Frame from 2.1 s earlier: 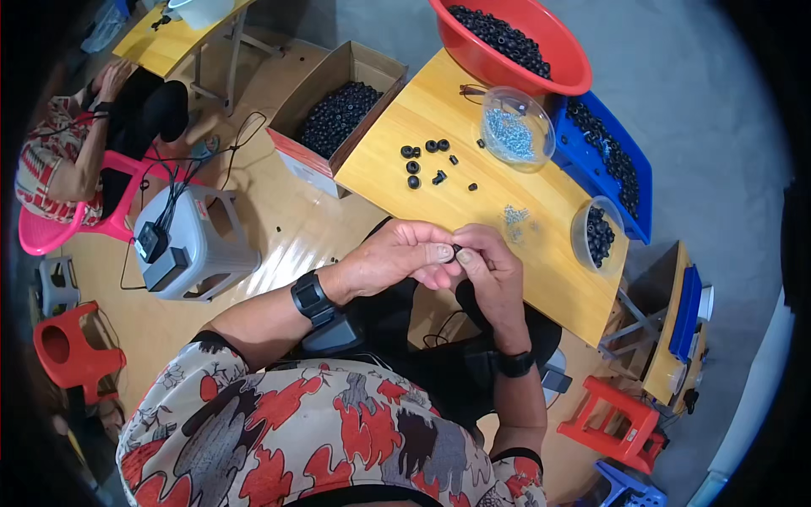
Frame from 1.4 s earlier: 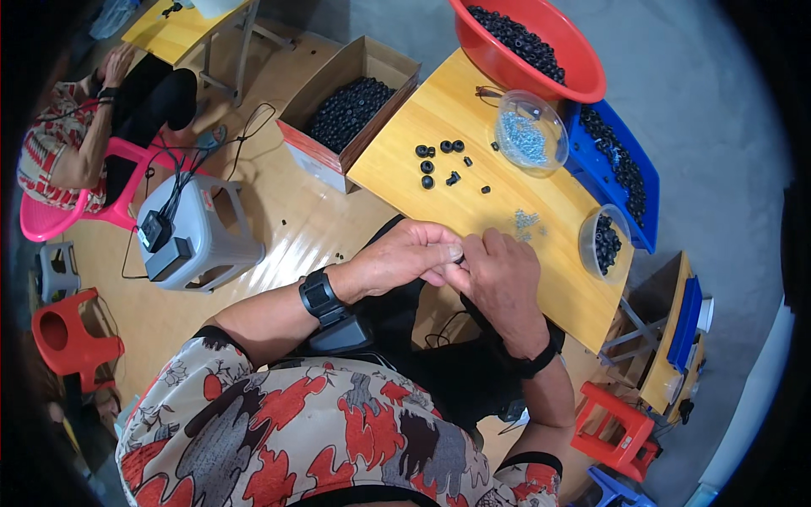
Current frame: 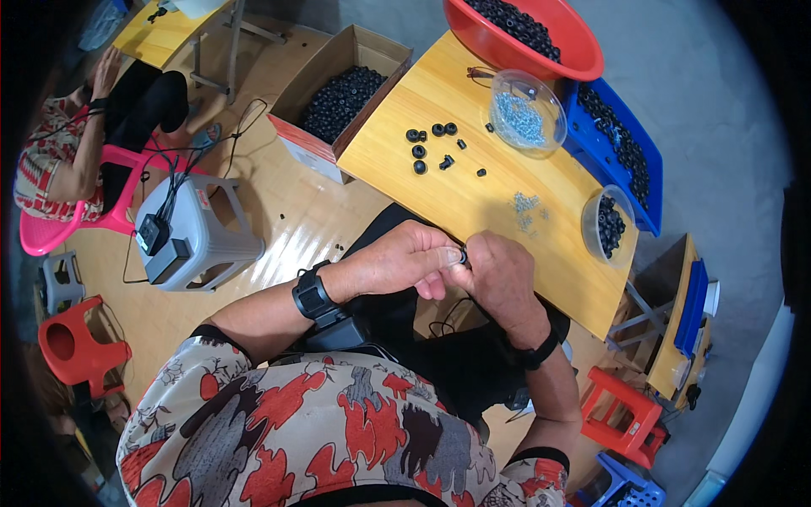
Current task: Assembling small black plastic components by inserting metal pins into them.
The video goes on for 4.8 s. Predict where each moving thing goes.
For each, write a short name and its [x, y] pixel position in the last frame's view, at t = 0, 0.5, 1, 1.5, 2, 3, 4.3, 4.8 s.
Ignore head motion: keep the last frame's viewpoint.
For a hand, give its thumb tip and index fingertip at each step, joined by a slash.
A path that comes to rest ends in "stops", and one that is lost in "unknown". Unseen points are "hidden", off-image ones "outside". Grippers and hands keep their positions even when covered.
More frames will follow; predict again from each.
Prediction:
black plastic knob assembly: [463, 256] [470, 253] [622, 231] hidden hidden hidden hidden hidden
round black plastic cap: [451, 128] [451, 128] [451, 128] [451, 128] [451, 128] [457, 248] [459, 240] [461, 242]
left hand: [457, 252]/[461, 272] [460, 251]/[464, 266] [458, 254]/[465, 258] [459, 251]/[462, 255] [463, 255]/[467, 262] [450, 243]/[460, 242] [454, 248]/[467, 232] [458, 248]/[473, 233]
right hand: [444, 264]/[475, 259] [453, 259]/[478, 252] [616, 230]/[624, 229] [543, 189]/[549, 185] [465, 147]/[463, 125] [449, 257]/[465, 241] [484, 246]/[485, 236] [478, 249]/[481, 240]

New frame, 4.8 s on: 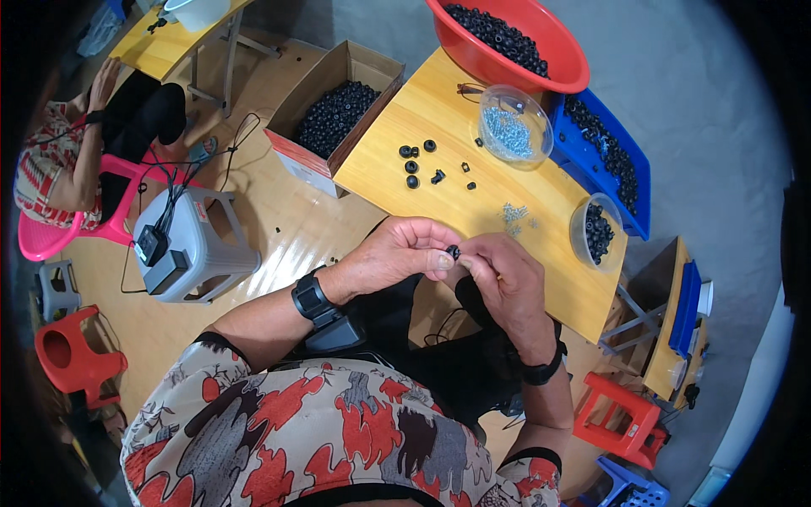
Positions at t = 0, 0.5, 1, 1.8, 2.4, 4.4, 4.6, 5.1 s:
small black plastic insert: [465, 166] [465, 166] [465, 166] [463, 166] [470, 233] [453, 253] [453, 252] [452, 246]
right hand: [468, 258]/[471, 249] [467, 258]/[466, 244] [478, 216]/[479, 206] [468, 176]/[475, 167] [481, 244]/[480, 227] [468, 259]/[465, 243] [464, 258]/[459, 242] [464, 262]/[458, 243]

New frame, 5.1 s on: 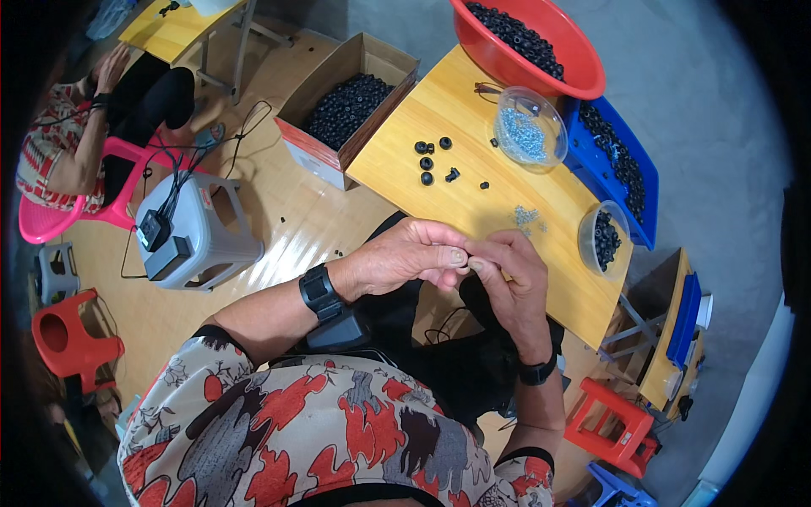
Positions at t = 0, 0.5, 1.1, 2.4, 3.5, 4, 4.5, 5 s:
small black plastic insert: [470, 247] [472, 241] hidden hidden hidden hidden [473, 259] [479, 270]
left hand: [461, 250]/[471, 252] [460, 241]/[467, 247] [457, 237]/[467, 243] [463, 238]/[466, 258] [464, 255]/[464, 277] [461, 258]/[460, 280] [461, 255]/[468, 269] [466, 261]/[476, 274]
right hand: [476, 262]/[472, 243] [452, 268]/[488, 234] [448, 258]/[476, 245] [443, 261]/[471, 228] [452, 273]/[481, 267] [447, 277]/[478, 273] [445, 281]/[468, 239] [481, 277]/[469, 246]

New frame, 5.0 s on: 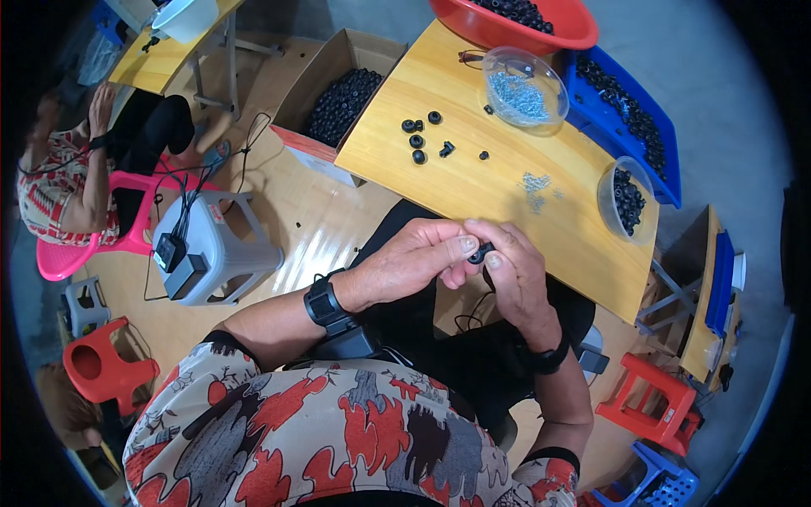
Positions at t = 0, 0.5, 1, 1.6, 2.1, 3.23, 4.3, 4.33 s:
round black plastic cap: [476, 255] [485, 267] [487, 269] [495, 261] [499, 260] [499, 283] [482, 242] [481, 244]
small black plastic insert: [487, 247] [497, 261] [498, 261] hidden hidden hidden hidden hidden
left hand: [471, 239]/[485, 253] [480, 248]/[488, 270] [488, 252]/[495, 268] [495, 244]/[494, 267] [496, 246]/[492, 266] [501, 267]/[500, 287] [479, 232]/[482, 250] [477, 233]/[480, 250]
right hand: [489, 255]/[472, 223] [500, 272]/[482, 238] [502, 268]/[486, 231] [508, 263]/[495, 228] [510, 258]/[501, 229] [513, 284]/[507, 248] [457, 267]/[492, 225] [456, 264]/[492, 223]

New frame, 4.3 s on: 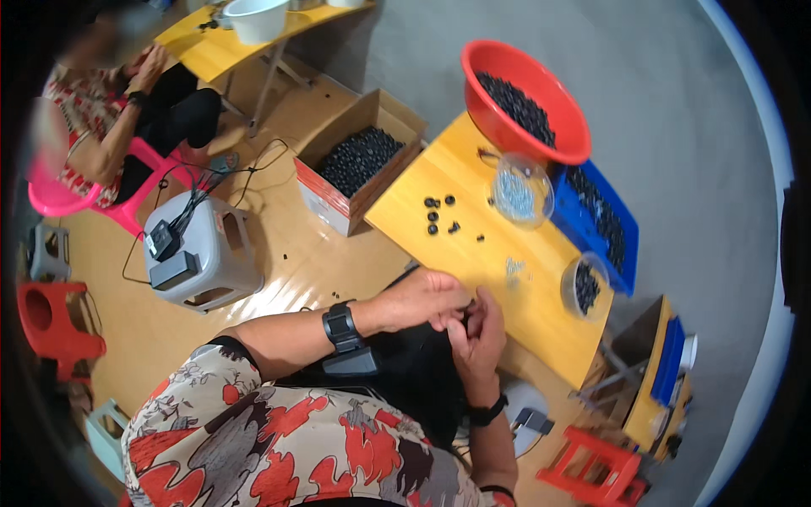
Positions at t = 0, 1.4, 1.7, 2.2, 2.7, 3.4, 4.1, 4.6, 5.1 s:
round black plastic cap: [468, 307] [455, 314] [458, 311] [461, 319] [459, 323] [530, 305] hidden hidden hidden
left hand: [468, 298]/[467, 311] [455, 304]/[457, 312] [456, 301]/[457, 312] [457, 318]/[458, 323] [458, 318]/[455, 331] [455, 319]/[454, 325] stops
right hand: [443, 320]/[478, 292] [440, 319]/[470, 308] [443, 317]/[472, 317] [452, 323]/[472, 323] [446, 327]/[466, 326] [512, 309]/[526, 306] [542, 286]/[549, 278] [536, 278]/[536, 270] [481, 248]/[486, 233]

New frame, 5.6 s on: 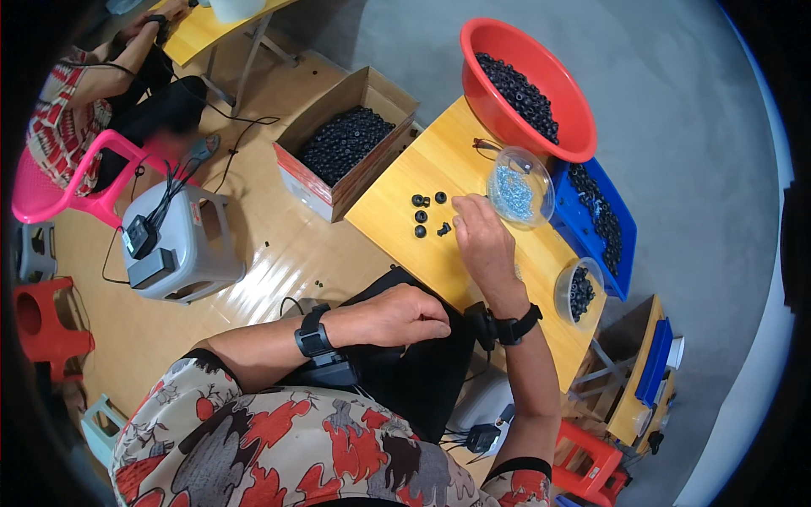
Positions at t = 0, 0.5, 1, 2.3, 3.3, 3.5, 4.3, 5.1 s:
round black plastic cap: [441, 196] [454, 215] [465, 291] [448, 304] stops
small metal pin: hidden hidden hidden hidden hidden [509, 264] [458, 293] [452, 302]
left hand: [443, 332]/[440, 328] [445, 329]/[442, 326] [443, 291]/[453, 286] [440, 299]/[447, 305] [440, 296]/[448, 303] [440, 294]/[448, 300] [441, 293]/[454, 295] [444, 302]/[457, 296]
right hand: [459, 219]/[461, 201] [456, 224]/[456, 206] [465, 298]/[467, 281] [501, 294]/[509, 289] [499, 265]/[501, 262] [512, 268]/[509, 262] [466, 292]/[465, 283] [461, 305]/[457, 291]

